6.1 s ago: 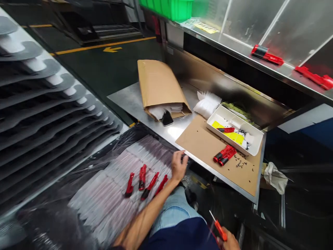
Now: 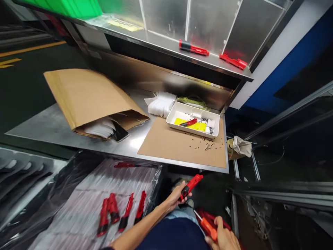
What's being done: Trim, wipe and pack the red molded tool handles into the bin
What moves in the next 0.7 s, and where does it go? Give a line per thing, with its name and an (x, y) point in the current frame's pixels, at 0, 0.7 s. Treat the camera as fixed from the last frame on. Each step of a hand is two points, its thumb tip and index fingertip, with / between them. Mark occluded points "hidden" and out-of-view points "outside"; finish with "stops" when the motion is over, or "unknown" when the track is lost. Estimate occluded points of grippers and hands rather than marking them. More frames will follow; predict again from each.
orange-handled trimming tool: (207, 226) (223, 205)
red and black tool handle: (191, 186) (194, 196)
left hand: (188, 178)/(192, 186) (189, 194)/(191, 194)
right hand: (215, 232)/(216, 223) (227, 216)/(231, 210)

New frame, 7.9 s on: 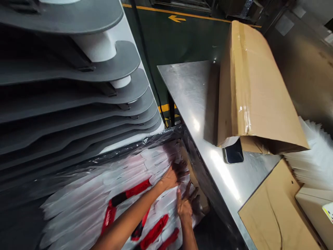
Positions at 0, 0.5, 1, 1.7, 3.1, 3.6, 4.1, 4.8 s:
red and black tool handle: (130, 192) (130, 192) (130, 192) (130, 192) (130, 192) (136, 194) (152, 235) outside
white foam sleeve: hidden hidden hidden (229, 202) outside outside (93, 244) (106, 234)

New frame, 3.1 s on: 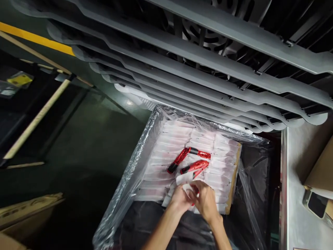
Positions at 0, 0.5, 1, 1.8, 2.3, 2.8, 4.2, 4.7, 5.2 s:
red and black tool handle: (199, 153) (201, 153) (214, 187) (200, 194) (202, 187) hidden hidden hidden hidden
white foam sleeve: (187, 183) (170, 170) (179, 160) (195, 162) (202, 183) hidden (239, 159) stops
left hand: (191, 182)/(191, 179) (174, 177)/(178, 169) (185, 167)/(189, 160) (197, 168)/(203, 168) (207, 184)/(210, 189) (219, 217)/(218, 192) (238, 240)/(240, 226) outside (271, 212)/(277, 231)
right hand: (198, 188)/(195, 185) (188, 150)/(188, 147) (228, 206)/(229, 200) (214, 205)/(198, 219) (229, 199)/(213, 204) unknown

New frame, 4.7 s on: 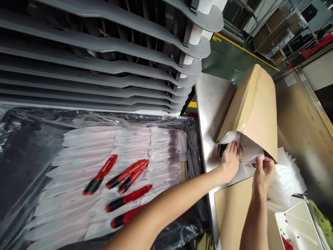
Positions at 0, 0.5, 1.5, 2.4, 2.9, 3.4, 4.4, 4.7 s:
red and black tool handle: (125, 174) (125, 174) (125, 174) (125, 174) (125, 174) (129, 178) (128, 230) (143, 224)
white foam sleeve: (251, 151) (210, 206) (106, 206) (101, 218) (63, 234) (58, 226) (100, 190) (117, 179)
left hand: (240, 162)/(242, 150) (184, 182)/(197, 195) (105, 214)/(103, 221) (106, 218)/(100, 229) (58, 213)/(61, 213) (46, 211)/(52, 212) (106, 183)/(113, 182) (129, 174)/(131, 174)
right hand: (259, 156)/(258, 160) (176, 212)/(173, 216) (106, 237)/(97, 235) (107, 245)/(100, 241) (101, 205)/(105, 211) (110, 184)/(108, 191) outside (153, 245)/outside

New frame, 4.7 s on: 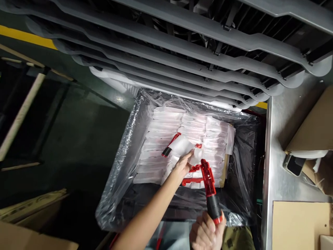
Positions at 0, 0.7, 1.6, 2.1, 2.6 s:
red and black tool handle: (210, 191) (219, 185) (208, 174) (225, 172) (224, 171)
white foam sleeve: (185, 149) (212, 167) (207, 172) (226, 171) (224, 169)
left hand: (193, 149)/(195, 149) (214, 157)/(218, 155) (213, 169)/(215, 173) (213, 208)/(212, 185) (209, 207)/(209, 196)
right hand: (221, 210)/(211, 234) (227, 199)/(224, 218) (236, 186)/(224, 186) (221, 167)/(221, 168) (217, 171)/(221, 169)

